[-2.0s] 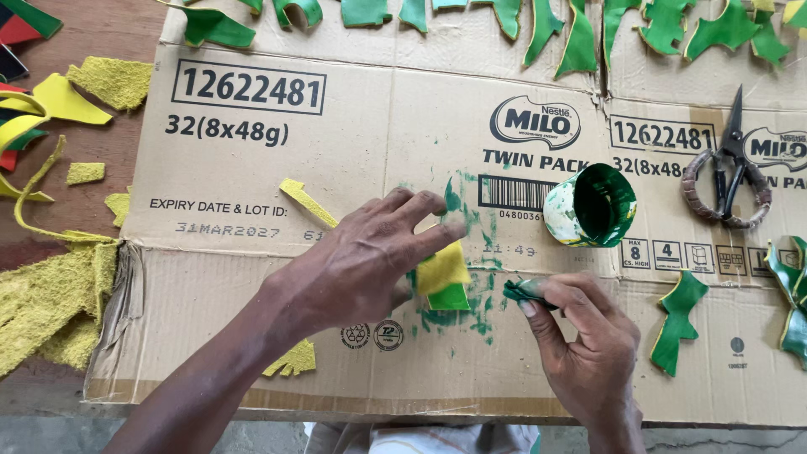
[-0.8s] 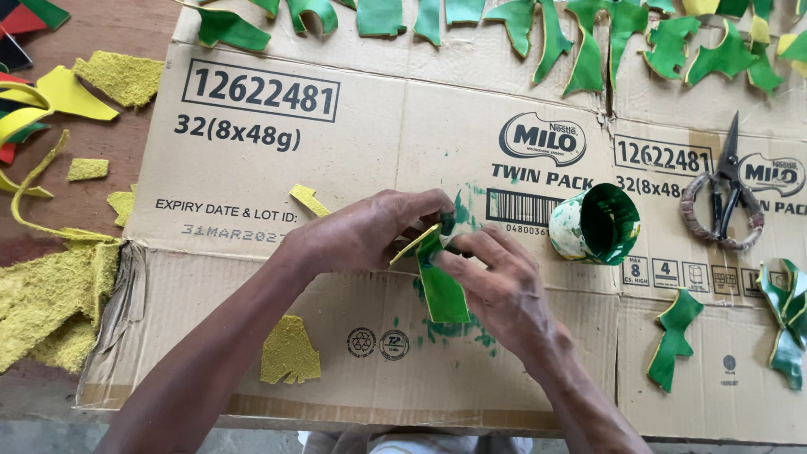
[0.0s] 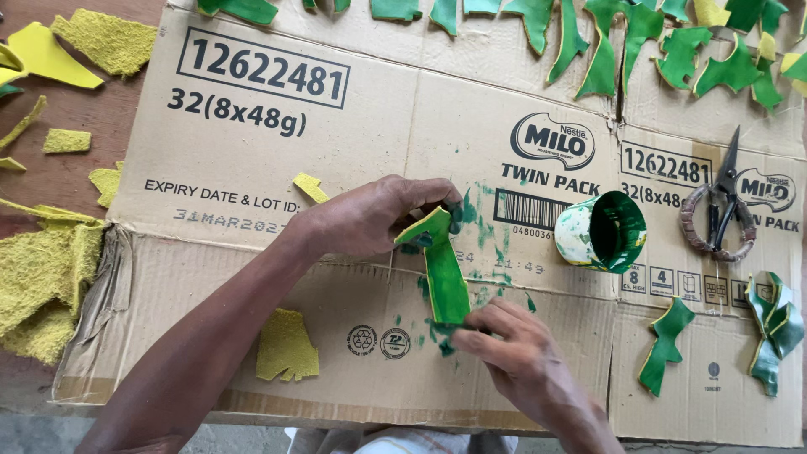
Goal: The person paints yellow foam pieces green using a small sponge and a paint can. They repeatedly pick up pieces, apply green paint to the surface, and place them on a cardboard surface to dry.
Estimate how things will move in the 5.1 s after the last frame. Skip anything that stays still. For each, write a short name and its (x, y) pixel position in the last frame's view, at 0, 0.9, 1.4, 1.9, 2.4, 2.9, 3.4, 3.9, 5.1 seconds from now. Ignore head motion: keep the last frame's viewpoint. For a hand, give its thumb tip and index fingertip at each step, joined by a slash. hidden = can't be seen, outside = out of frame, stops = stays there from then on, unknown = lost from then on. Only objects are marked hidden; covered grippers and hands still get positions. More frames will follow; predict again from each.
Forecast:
long angled foam piece, green with yellow back: (440, 262) (438, 257) (452, 244) (399, 129) (291, 46) (254, 43) (254, 43) (289, 60) (468, 301)
small green paint-soaked sponge: (446, 330) (453, 276) (486, 315) (432, 284) (426, 274) (420, 274) (417, 276) (428, 271) hidden
left hand: (421, 253)/(459, 212) (424, 235)/(456, 208) (432, 219)/(450, 196) (359, 136)/(354, 93) (265, 42)/outside (140, 46)/outside (241, 59)/outside (275, 83)/outside (428, 279)/(461, 251)
right hand: (479, 349)/(457, 337) (468, 281)/(452, 271) (494, 321)/(499, 307) (444, 294)/(447, 279) (436, 278)/(439, 265) (430, 277)/(433, 266) (427, 283)/(427, 271) (439, 281)/(438, 264) (504, 295)/(460, 247)

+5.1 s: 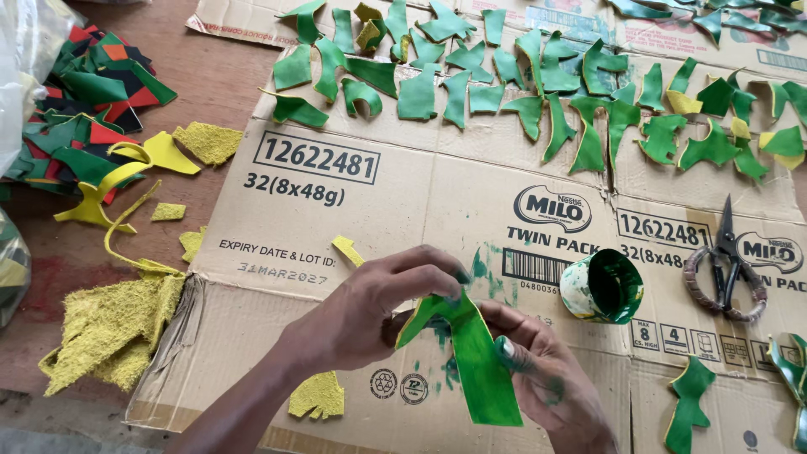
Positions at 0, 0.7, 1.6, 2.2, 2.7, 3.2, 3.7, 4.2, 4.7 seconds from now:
long angled foam piece, green with yellow back: (470, 347) (479, 332) (458, 325) (456, 317) (455, 316) (457, 312) (456, 321) (431, 313) (404, 319)
left hand: (435, 325)/(457, 295) (441, 303)/(453, 263) (426, 331)/(427, 306) (436, 328)/(463, 294) (443, 334)/(464, 295) (436, 326)/(448, 283) (447, 338)/(456, 304) (434, 325)/(444, 286) (413, 341)/(426, 300)
right hand: (504, 345)/(468, 310) (503, 331)/(483, 309) (461, 350)/(466, 298) (474, 350)/(490, 301) (468, 338)/(479, 302) (477, 334)/(488, 286) (476, 341)/(484, 299) (468, 348)/(481, 294) (474, 345)/(472, 326)

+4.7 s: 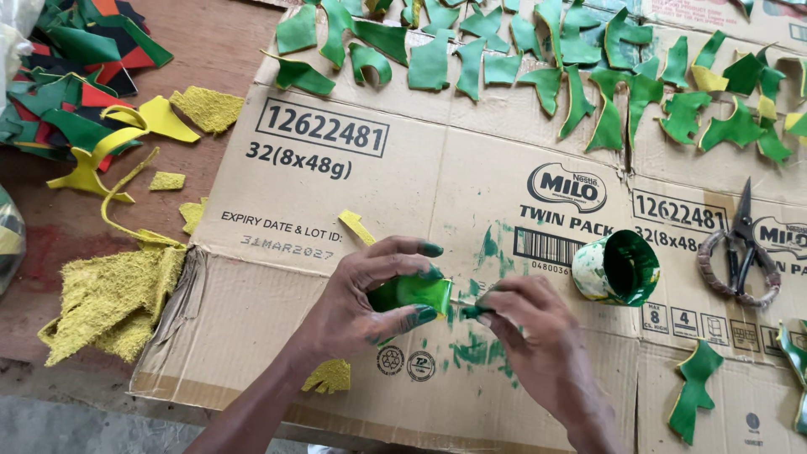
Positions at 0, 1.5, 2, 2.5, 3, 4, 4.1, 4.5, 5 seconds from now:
long angled foam piece, green with yellow back: (416, 295) (431, 298) (432, 296) (433, 299) (432, 289) (483, 318) stops
small green paint-soaked sponge: (472, 311) (472, 306) (490, 285) (469, 296) (471, 289) (537, 321) (511, 306) (459, 286) (504, 368)
left hand: (424, 318)/(439, 276) (435, 314)/(443, 276) (438, 317)/(440, 271) (441, 319)/(442, 275) (440, 310)/(439, 264) (428, 311)/(458, 254) (429, 314)/(458, 259) (441, 309)/(450, 276) (439, 310)/(452, 277)
right hand: (485, 321)/(484, 303) (477, 307)/(479, 306) (495, 282)/(498, 278) (477, 296)/(481, 291) (471, 299)/(477, 285) (542, 340)/(542, 313) (513, 317)/(514, 299) (470, 288)/(463, 279) (512, 370)/(497, 362)

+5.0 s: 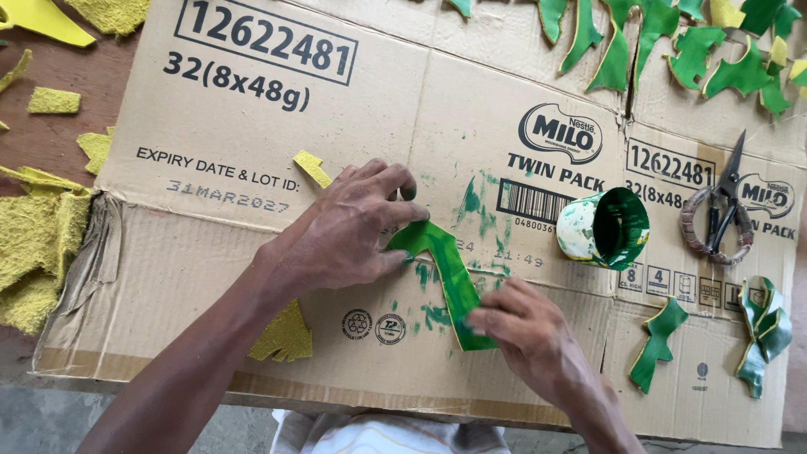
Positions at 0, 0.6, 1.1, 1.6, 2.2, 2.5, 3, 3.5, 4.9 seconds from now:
small green paint-soaked sponge: (473, 322) (462, 294) (450, 256) (461, 256) (435, 234) (422, 228) (460, 320) (458, 265) (439, 228)
left hand: (408, 262)/(424, 224) (409, 257)/(431, 220) (408, 256)/(428, 222) (414, 262)/(431, 217) (395, 259)/(426, 215) (396, 254)/(420, 226) (401, 256)/(421, 227) (406, 256)/(428, 223) (407, 257)/(402, 240)
right hand: (481, 323)/(467, 316) (470, 296)/(456, 285) (466, 257)/(450, 261) (476, 265)/(463, 255) (454, 235)/(443, 223) (437, 238)/(424, 223) (477, 322)/(465, 312) (469, 273)/(465, 261) (443, 241)/(446, 231)

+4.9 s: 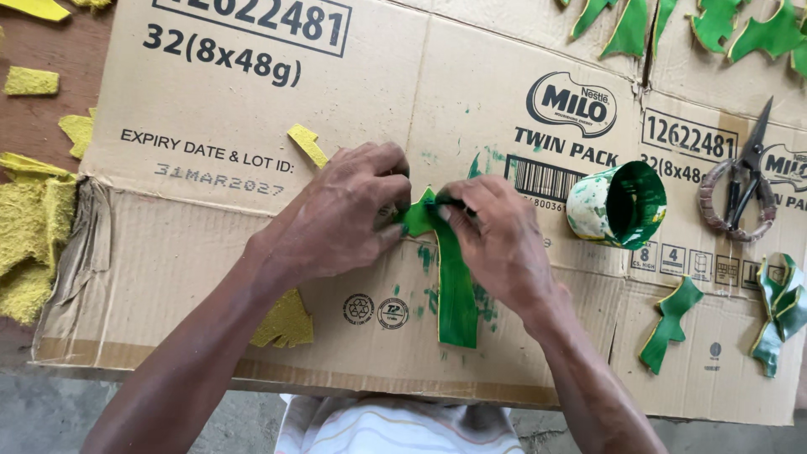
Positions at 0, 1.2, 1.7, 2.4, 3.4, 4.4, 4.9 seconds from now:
long angled foam piece, green with yellow back: (451, 265) (445, 277) (444, 253) (444, 260) (441, 184) outside outside
small green paint-soaked sponge: (440, 203) (407, 195) (450, 312) (469, 229) (488, 181) (469, 185) (481, 227)
left hand: (406, 234)/(401, 216) (409, 239)/(391, 194) (396, 266)/(394, 182) (410, 249)/(415, 185) (400, 158)/(390, 125) (374, 158)/(385, 130) (422, 169)/(435, 147)
right hand: (445, 217)/(448, 206) (426, 199)/(415, 183) (462, 321)/(456, 302) (473, 236)/(470, 223) (501, 181)/(498, 174) (485, 175)/(469, 182) (494, 218)/(466, 224)

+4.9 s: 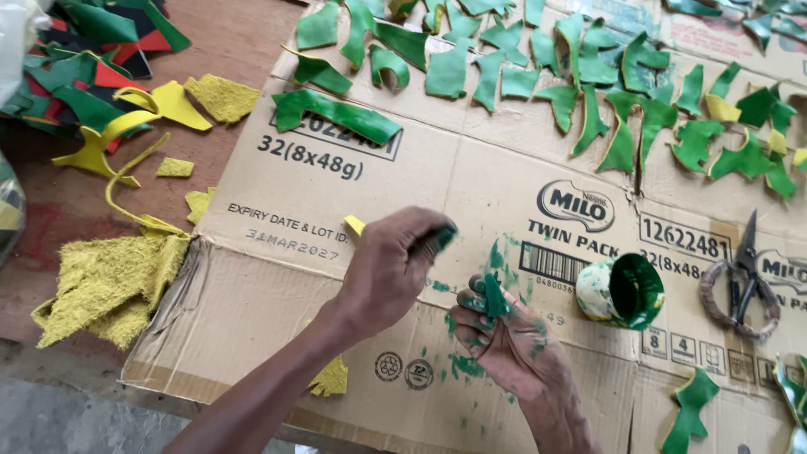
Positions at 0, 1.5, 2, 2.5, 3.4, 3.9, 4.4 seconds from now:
small green paint-soaked sponge: (493, 296) (477, 296) (477, 303) (473, 300) (473, 295) (478, 291) (480, 313)
left hand: (445, 245)/(454, 230) (461, 300)/(467, 270) (466, 305)/(474, 291) (459, 293)/(471, 284) (460, 302)/(468, 284) (462, 300)/(468, 280) (462, 316)/(478, 310)
right hand: (503, 290)/(480, 293) (497, 301)/(493, 281) (502, 305)/(504, 270) (494, 321)/(493, 296) (490, 308)/(489, 285) (497, 309)/(495, 293) (506, 314)/(493, 304)

